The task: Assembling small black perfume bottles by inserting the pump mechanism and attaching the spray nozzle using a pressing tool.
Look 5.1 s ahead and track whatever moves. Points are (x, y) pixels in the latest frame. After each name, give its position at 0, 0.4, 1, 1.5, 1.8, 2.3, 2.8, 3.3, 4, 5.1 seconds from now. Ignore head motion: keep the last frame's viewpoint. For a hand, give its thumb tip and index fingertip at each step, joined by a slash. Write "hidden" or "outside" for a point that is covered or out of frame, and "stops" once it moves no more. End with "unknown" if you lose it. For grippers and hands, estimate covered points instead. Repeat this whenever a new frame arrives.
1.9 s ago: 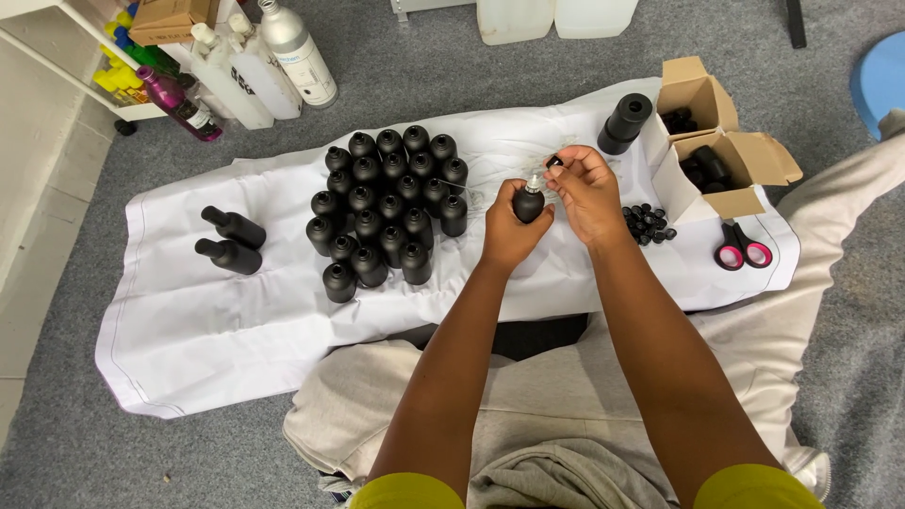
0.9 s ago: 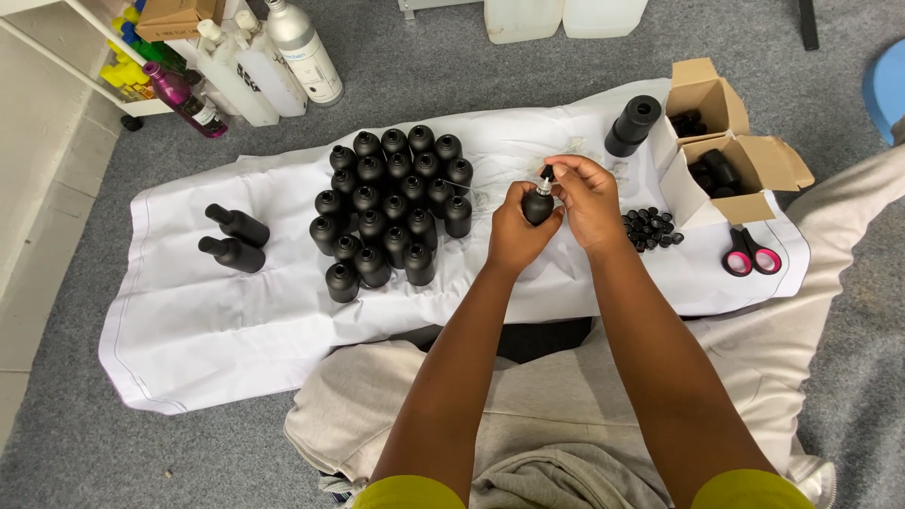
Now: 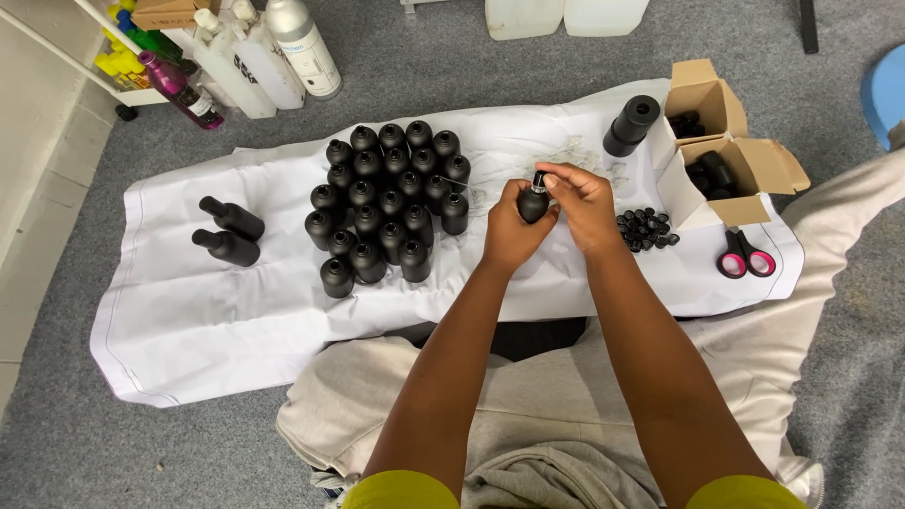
small glossy black collar cap: (540, 178) (542, 179) (533, 181) (537, 190) (536, 188) (540, 190) (535, 196) (538, 196) (536, 194) (541, 185)
right hand: (547, 179)/(542, 166) (542, 183)/(540, 168) (541, 186)/(534, 169) (539, 194)/(526, 184) (539, 190)/(527, 180) (544, 172)/(530, 171) (536, 179)/(525, 185) (539, 178)/(523, 189) (539, 178)/(524, 187) (678, 99)/(683, 74)

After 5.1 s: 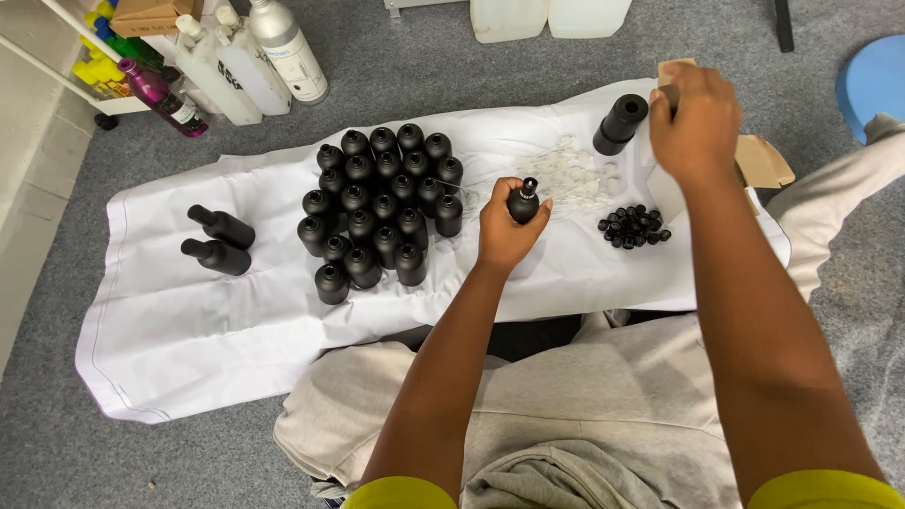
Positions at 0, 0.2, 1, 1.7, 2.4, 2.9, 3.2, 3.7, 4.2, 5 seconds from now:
black cylindrical pressing tool: (621, 124) (621, 124) (662, 97) (563, 153) (606, 146) (605, 121) (603, 132) (615, 128) stops
right hand: (662, 97)/(666, 72) (638, 115)/(666, 64) (717, 66)/(685, 64) (573, 113)/(576, 115) (631, 103)/(631, 101) (597, 129)/(613, 89) (605, 116)/(622, 89) (524, 178)/(554, 195) (518, 178)/(543, 205) (638, 126)/(617, 109)

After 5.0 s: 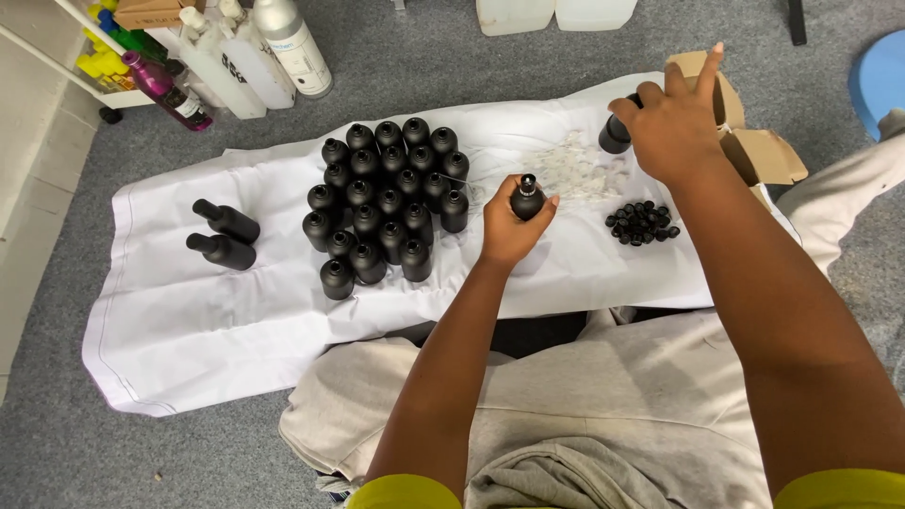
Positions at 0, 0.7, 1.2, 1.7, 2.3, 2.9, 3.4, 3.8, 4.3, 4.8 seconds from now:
small black perfume bottle with pump: (526, 202) (540, 207) (543, 171) (529, 135) (539, 156) (536, 134) (537, 127) (534, 137) (531, 142) (538, 138)
small glossy black collar cap: (527, 182) (552, 195) (569, 148) hidden hidden hidden hidden hidden hidden hidden
black cylindrical pressing tool: (622, 124) (586, 154) (621, 130) (613, 139) (604, 188) (593, 174) (591, 168) (584, 184) (586, 188) (599, 182)
left hand: (553, 202)/(538, 191) (566, 217)/(541, 188) (575, 192)/(559, 147) (561, 161)/(540, 117) (539, 119)/(541, 137) (537, 85)/(536, 116) (547, 84)/(530, 113) (556, 98)/(532, 126) (544, 99)/(528, 132) (556, 98)/(535, 128)
right hand: (647, 122)/(626, 105) (600, 139)/(592, 124) (658, 110)/(639, 102) (613, 140)/(617, 116) (570, 210)/(575, 150) (558, 184)/(575, 132) (559, 182)/(569, 135) (551, 199)/(558, 155) (550, 198)/(565, 150) (576, 186)/(585, 154)

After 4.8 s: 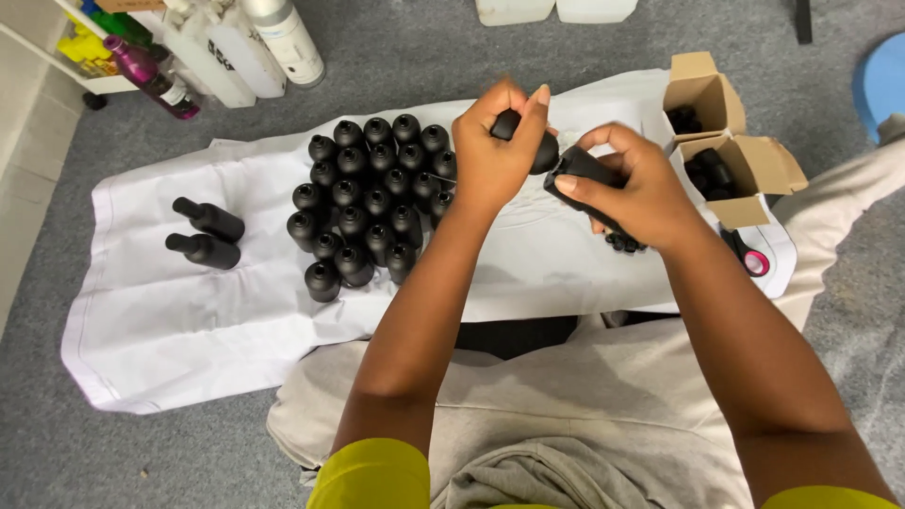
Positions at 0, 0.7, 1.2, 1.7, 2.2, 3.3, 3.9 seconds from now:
small black perfume bottle with pump: (527, 141) (570, 206) (576, 214) (561, 204) (557, 207) (553, 214) (553, 216)
black cylindrical pressing tool: (591, 185) (629, 136) (608, 131) (593, 132) (578, 142) (572, 154) (574, 159)
left hand: (546, 100)/(525, 131) (599, 230)/(589, 210) (607, 227)/(598, 222) (582, 220)/(577, 211) (583, 217)/(576, 201) (577, 222)/(567, 214) (579, 223)/(567, 217)
right hand: (566, 189)/(577, 157) (640, 100)/(633, 103) (602, 91)/(608, 71) (585, 98)/(597, 79) (566, 118)/(580, 92) (555, 134)/(583, 109) (557, 144)/(580, 115)

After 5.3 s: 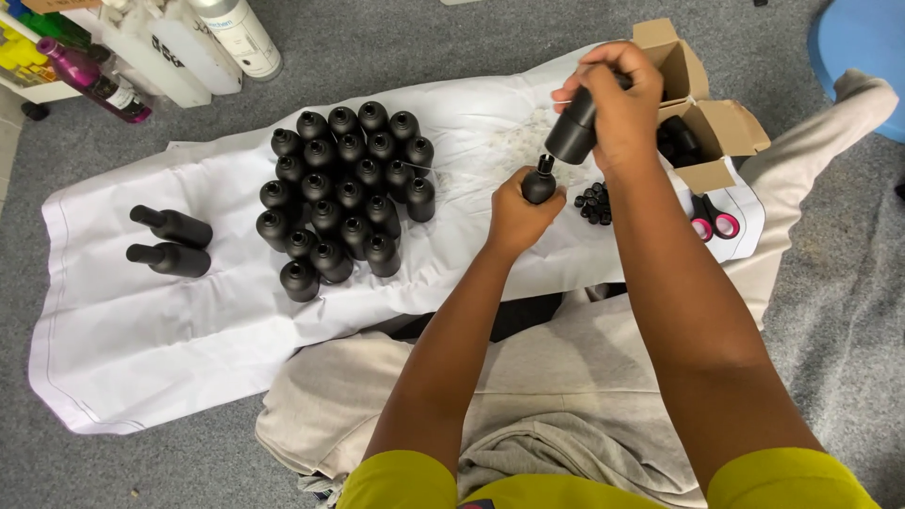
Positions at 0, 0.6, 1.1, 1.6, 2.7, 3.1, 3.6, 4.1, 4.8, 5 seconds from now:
black cylindrical pressing tool: (585, 116) (555, 135) (542, 129) (544, 131) (549, 133) (553, 125) (553, 129) (556, 134) (565, 128) (592, 107)
right hand: (587, 72)/(585, 60) (539, 96)/(541, 96) (529, 85)/(529, 91) (530, 85)/(532, 93) (530, 78)/(543, 98) (541, 76)/(547, 87) (530, 75)/(537, 103) (544, 72)/(548, 104) (565, 62)/(558, 89) (624, 44)/(607, 65)

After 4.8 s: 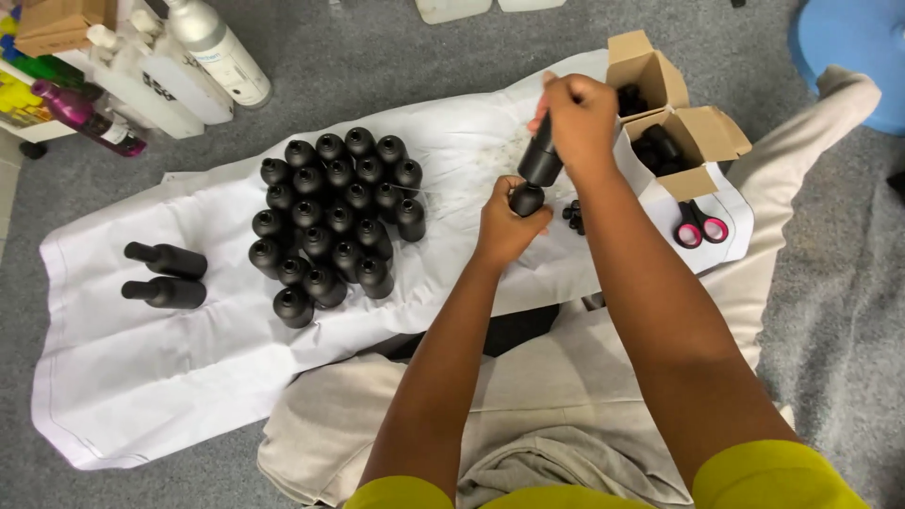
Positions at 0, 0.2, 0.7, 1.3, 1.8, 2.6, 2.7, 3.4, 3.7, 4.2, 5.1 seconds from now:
black cylindrical pressing tool: (550, 143) (576, 122) (598, 100) (581, 124) (551, 126) (525, 141) (525, 142) (524, 146) (528, 143) (587, 87) (562, 114)
left hand: (545, 213)/(527, 192) (552, 205)/(529, 192) (531, 188)/(526, 167) (511, 185)/(526, 167) (528, 195)/(542, 178) (536, 210)/(537, 201) (536, 210)/(538, 199) (537, 209)/(534, 198) (537, 210)/(536, 197) (545, 207)/(539, 186) (506, 175)/(528, 173)
right hand: (546, 79)/(541, 105) (603, 59)/(588, 80) (636, 52)/(632, 46) (606, 56)/(597, 74) (552, 58)/(544, 82) (506, 93)/(511, 111) (505, 93)/(510, 110) (515, 93)/(512, 109) (513, 93)/(511, 108) (612, 10)/(601, 31) (579, 51)/(571, 70)

